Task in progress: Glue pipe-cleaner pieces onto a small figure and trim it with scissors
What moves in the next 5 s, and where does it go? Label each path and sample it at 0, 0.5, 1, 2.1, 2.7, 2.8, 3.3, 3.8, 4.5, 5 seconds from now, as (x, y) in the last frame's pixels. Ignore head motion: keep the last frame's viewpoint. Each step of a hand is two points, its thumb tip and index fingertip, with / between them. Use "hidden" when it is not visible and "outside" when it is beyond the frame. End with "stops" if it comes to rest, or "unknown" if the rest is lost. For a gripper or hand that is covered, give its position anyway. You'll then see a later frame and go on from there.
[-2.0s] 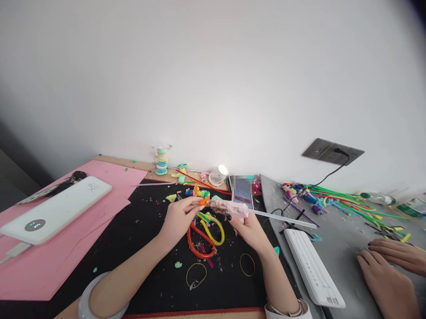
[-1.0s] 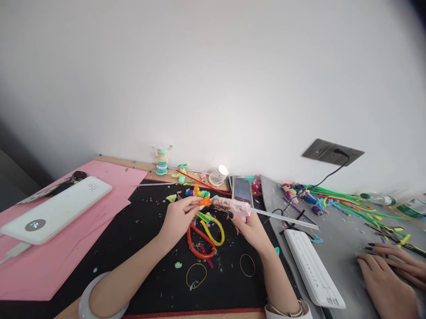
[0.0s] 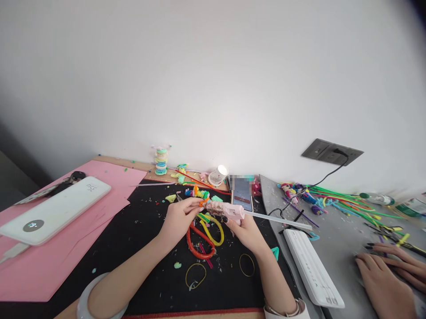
pink hot glue gun: (232, 211) (234, 209) (250, 200) (261, 204) (264, 207) stops
small orange pipe-cleaner piece: (204, 203) (204, 203) (203, 200) (208, 204) (215, 214) stops
left hand: (202, 208)/(204, 202) (201, 207)/(203, 201) (201, 206)/(200, 198) (206, 208)/(204, 201) (212, 219)/(212, 211) (212, 219)/(213, 212) (210, 218)/(211, 213) stops
right hand: (226, 218)/(220, 210) (228, 217)/(222, 207) (243, 206)/(239, 205) (271, 207)/(268, 197) (218, 220)/(217, 213) stops

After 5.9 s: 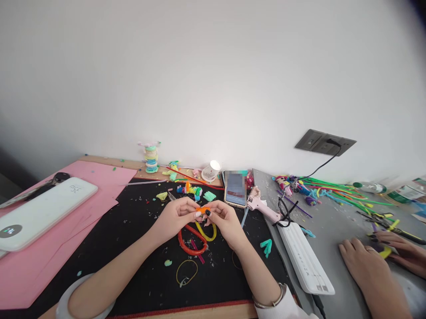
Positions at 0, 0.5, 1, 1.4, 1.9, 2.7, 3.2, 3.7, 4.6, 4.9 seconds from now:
left hand: (201, 213)/(199, 211) (202, 215)/(197, 215) (201, 215)/(200, 216) (202, 217)/(199, 220) (201, 217)/(200, 212) (202, 216)/(198, 218) (202, 214)/(199, 212) (200, 210)/(199, 210) (201, 215)/(198, 219) (202, 216)/(199, 217)

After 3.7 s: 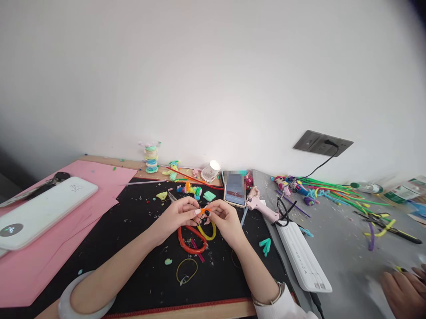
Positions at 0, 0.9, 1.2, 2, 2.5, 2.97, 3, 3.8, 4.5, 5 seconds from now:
left hand: (200, 209)/(199, 209) (201, 214)/(198, 218) (202, 215)/(198, 216) (200, 211)/(201, 211) (200, 212)/(200, 212) (199, 212)/(200, 213) (198, 212)/(200, 213) (200, 213)/(199, 212) (200, 213)/(199, 215) (200, 211)/(201, 212)

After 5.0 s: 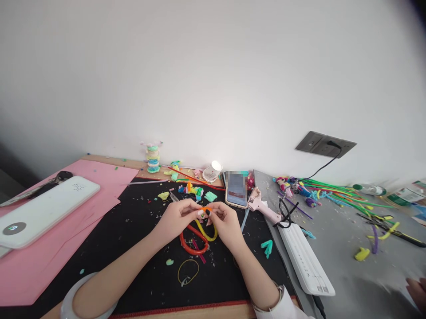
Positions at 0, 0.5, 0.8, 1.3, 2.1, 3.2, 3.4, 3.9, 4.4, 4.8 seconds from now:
small orange pipe-cleaner piece: (206, 209) (204, 210) (201, 202) (195, 195) (201, 202) (204, 207) stops
mint green pipe-cleaner piece: (211, 197) (211, 197) (211, 197) (209, 196) (216, 198) (202, 212) (203, 214) stops
left hand: (202, 212)/(203, 212) (201, 211)/(202, 211) (197, 203)/(197, 203) (193, 197)/(192, 197) (197, 203)/(197, 202) (198, 207)/(196, 207) (200, 209)/(196, 210) (202, 210)/(203, 207) (201, 209)/(201, 211) (203, 211)/(202, 210)
right hand: (209, 212)/(206, 210) (209, 212)/(205, 210) (219, 207)/(215, 199) (209, 209)/(206, 202) (225, 199)/(222, 197) (209, 212)/(206, 202) (207, 210)/(206, 205) (210, 210)/(206, 207) (207, 211)/(205, 208) (208, 209)/(208, 211)

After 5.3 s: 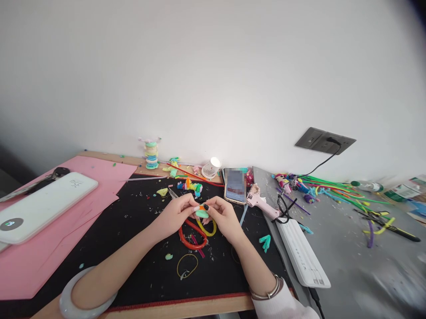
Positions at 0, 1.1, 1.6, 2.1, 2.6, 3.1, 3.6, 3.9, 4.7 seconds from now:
mint green pipe-cleaner piece: (202, 214) (202, 212) (201, 212) (201, 210) (201, 210) (201, 208) (200, 207) (200, 208) (201, 205)

